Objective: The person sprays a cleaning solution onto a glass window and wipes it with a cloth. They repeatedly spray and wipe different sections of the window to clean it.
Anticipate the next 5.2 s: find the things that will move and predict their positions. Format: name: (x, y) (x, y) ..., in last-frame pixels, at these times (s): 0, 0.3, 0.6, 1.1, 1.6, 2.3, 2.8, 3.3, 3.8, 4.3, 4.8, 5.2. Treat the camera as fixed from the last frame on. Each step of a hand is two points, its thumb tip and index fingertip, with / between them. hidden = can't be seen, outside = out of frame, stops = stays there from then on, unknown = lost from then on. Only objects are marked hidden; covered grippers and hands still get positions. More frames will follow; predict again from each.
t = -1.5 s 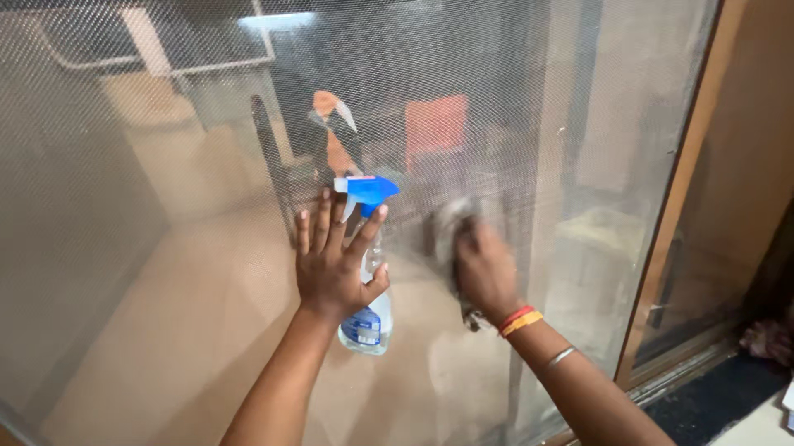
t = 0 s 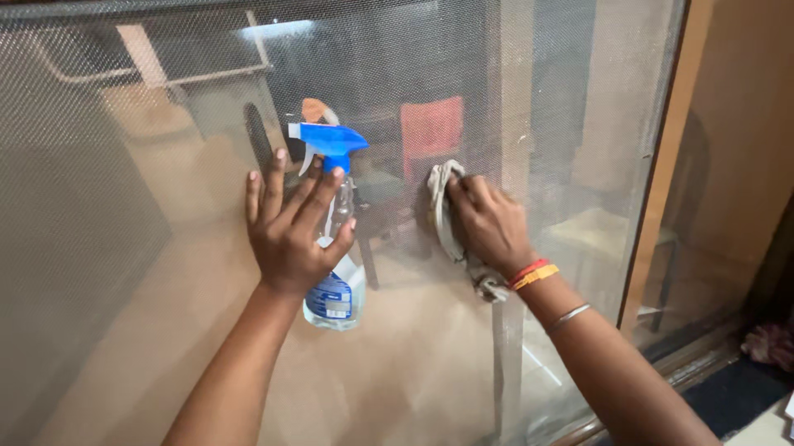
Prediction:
clear spray bottle with blue nozzle: (334, 228) (346, 228) (367, 237) (385, 247) (395, 250) (409, 257) (416, 262) (429, 265) (305, 303) (308, 324) (308, 340) (286, 323)
light grey cleaning cloth: (457, 230) (464, 225) (487, 223) (494, 215) (522, 159) (495, 209) (478, 286) (484, 299) (483, 297) (425, 279) (416, 296) (401, 313)
left hand: (350, 215)/(339, 170) (366, 221)/(357, 183) (384, 229)/(368, 173) (399, 240)/(388, 187) (408, 242)/(396, 192) (426, 252)/(413, 198) (433, 255)/(424, 197) (445, 256)/(433, 197) (328, 289)/(284, 238) (331, 312)/(303, 255) (326, 318)/(284, 279) (314, 307)/(257, 278)
right hand: (461, 207)/(454, 181) (466, 200)/(467, 171) (479, 191)/(499, 158) (492, 182)/(515, 143) (518, 133)/(542, 83) (482, 191)/(515, 149) (483, 277)/(498, 236) (488, 290)/(497, 243) (469, 279)/(511, 228) (407, 263)/(435, 214) (402, 272)/(436, 227) (394, 295)/(413, 255)

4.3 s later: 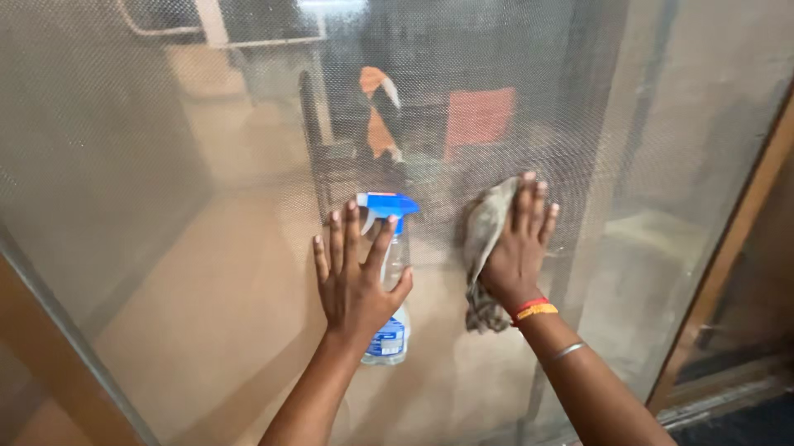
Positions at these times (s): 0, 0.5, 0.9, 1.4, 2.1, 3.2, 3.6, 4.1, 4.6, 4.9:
clear spray bottle with blue nozzle: (388, 279) (388, 292) (372, 275) (355, 276) (335, 267) (352, 265) (355, 267) (355, 263) (352, 265) (358, 268)
light grey cleaning cloth: (490, 251) (478, 267) (464, 281) (446, 300) (436, 284) (472, 267) (506, 271) (496, 271) (509, 263) (466, 261)
left hand: (406, 271)/(391, 217) (402, 275)/(373, 237) (394, 265)/(352, 234) (381, 273)/(352, 241) (380, 288)/(349, 256) (387, 319)/(374, 270) (389, 318)/(375, 272) (384, 314)/(374, 270) (389, 318)/(374, 274) (389, 320)/(378, 278)
right hand: (474, 235)/(506, 192) (467, 243)/(504, 205) (459, 263)/(481, 229) (454, 282)/(453, 257) (425, 312)/(439, 249) (429, 292)/(434, 258) (472, 276)/(483, 238) (473, 283)/(477, 245) (480, 278)/(488, 234) (452, 284)/(444, 245)

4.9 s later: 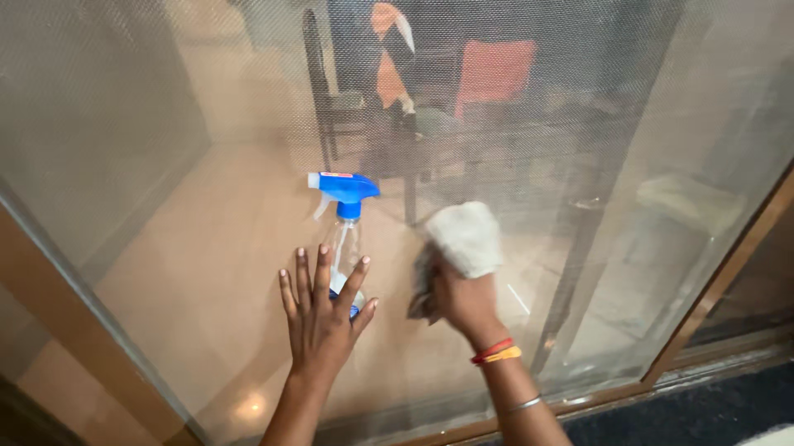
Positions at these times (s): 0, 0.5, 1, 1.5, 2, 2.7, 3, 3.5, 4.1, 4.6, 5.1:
clear spray bottle with blue nozzle: (346, 248) (271, 241) (302, 244) (290, 244) (251, 242) (253, 238) (256, 243) (307, 236) (309, 237) (311, 239) (303, 235)
light grey cleaning cloth: (459, 251) (432, 263) (375, 272) (368, 279) (379, 270) (428, 248) (422, 251) (421, 256) (425, 265) (492, 259) (527, 257)
left hand: (374, 303)/(365, 261) (330, 283)/(301, 250) (336, 293)/(322, 254) (328, 290)/(310, 253) (299, 287)/(277, 248) (298, 290)/(278, 248) (313, 290)/(284, 251) (338, 289)/(327, 247) stops
right hand: (442, 273)/(438, 232) (418, 286)/(408, 242) (364, 294)/(342, 270) (346, 307)/(329, 276) (350, 296)/(337, 254) (395, 263)/(398, 215) (402, 273)/(397, 220) (404, 288)/(385, 242) (399, 294)/(392, 260) (451, 269)/(482, 232) (465, 261)/(504, 228)

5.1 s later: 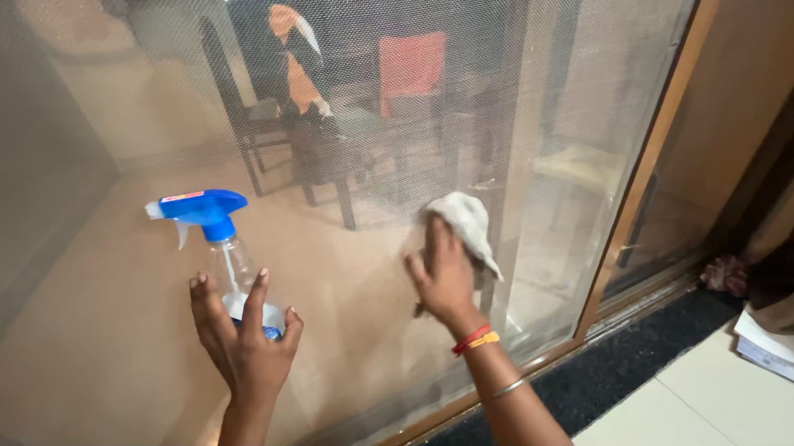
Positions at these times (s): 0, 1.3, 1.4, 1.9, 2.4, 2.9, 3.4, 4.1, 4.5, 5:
clear spray bottle with blue nozzle: (233, 268) (218, 271) (219, 270) (227, 276) (220, 281) (201, 286) (204, 285) (218, 288) (226, 291) (244, 291)
light grey cleaning cloth: (462, 235) (503, 237) (492, 232) (477, 223) (522, 225) (523, 223) (523, 229) (389, 256) (365, 265) (350, 267)
left hand: (288, 309)/(265, 275) (285, 309)/(252, 275) (286, 309)/(254, 276) (287, 314)/(259, 280) (281, 318)/(251, 286) (268, 317)/(236, 287) (272, 318)/(239, 288) (279, 323)/(250, 292) (281, 324)/(256, 293) (287, 328)/(267, 296)
right hand: (406, 253)/(435, 213) (449, 240)/(479, 202) (433, 259)/(456, 219) (425, 248)/(444, 204) (477, 213)/(510, 177) (471, 222)/(502, 186) (460, 233)/(492, 194) (352, 306)/(357, 276) (330, 328)/(322, 287) (326, 307)/(313, 281)

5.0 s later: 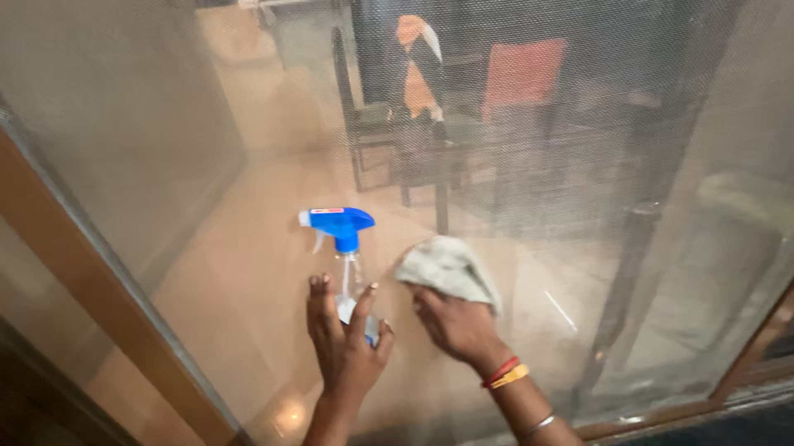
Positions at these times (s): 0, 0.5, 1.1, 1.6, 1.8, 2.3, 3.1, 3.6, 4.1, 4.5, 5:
clear spray bottle with blue nozzle: (351, 278) (364, 279) (366, 277) (366, 277) (359, 276) (342, 272) (326, 265) (318, 264) stops
light grey cleaning cloth: (448, 274) (436, 279) (512, 267) (482, 273) (497, 271) (491, 272) (451, 284) (451, 272) (444, 257) (431, 260) (412, 268)
left hand: (381, 320)/(371, 286) (392, 322)/(383, 288) (388, 322)/(384, 287) (385, 320)/(384, 286) (383, 318)/(378, 286) (379, 310)/(363, 278) (366, 303)/(350, 270) (362, 301)/(344, 267) (357, 304)/(343, 269) stops
right hand: (419, 308)/(412, 280) (405, 313)/(398, 288) (477, 271)/(480, 236) (463, 296)/(443, 260) (470, 291)/(459, 249) (459, 300)/(458, 250) (426, 317)/(420, 272) (427, 308)/(417, 264) (407, 298)/(400, 247) (398, 298)/(388, 247) (385, 307)/(370, 262)

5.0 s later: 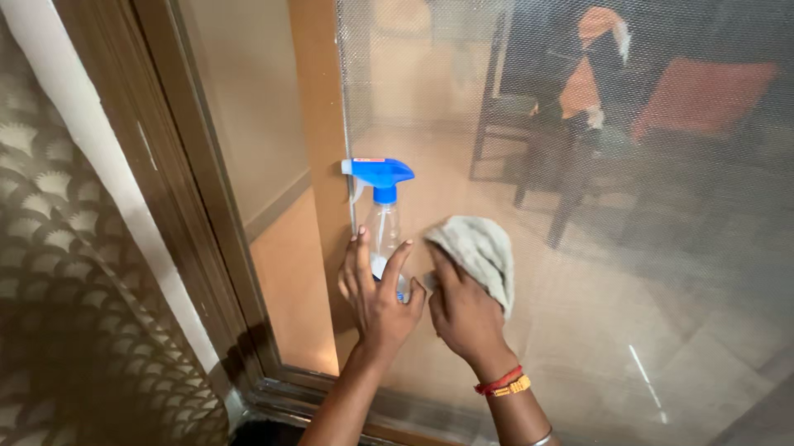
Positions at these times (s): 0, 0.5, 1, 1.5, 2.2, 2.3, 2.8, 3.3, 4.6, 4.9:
clear spray bottle with blue nozzle: (386, 232) (388, 235) (401, 238) (402, 240) (411, 242) (414, 244) (428, 248) (443, 254) (412, 236) (408, 235)
light grey cleaning cloth: (474, 259) (466, 261) (485, 261) (476, 271) (494, 281) (500, 284) (546, 299) (524, 293) (551, 300) (514, 287)
left hand: (412, 280)/(408, 243) (417, 279)/(411, 244) (422, 288)/(421, 249) (424, 288)/(420, 250) (430, 289)/(429, 252) (432, 289)/(432, 253) (444, 295)/(445, 260) (452, 301)/(459, 266) (443, 282)/(430, 245) (441, 282)/(427, 244)
right hand: (436, 288)/(434, 241) (431, 290)/(425, 247) (448, 284)/(452, 235) (438, 299)/(433, 256) (459, 302)/(462, 265) (466, 307)/(470, 263) (499, 302)/(525, 269) (474, 314)/(490, 272) (492, 299)/(525, 262) (475, 312)/(485, 273)

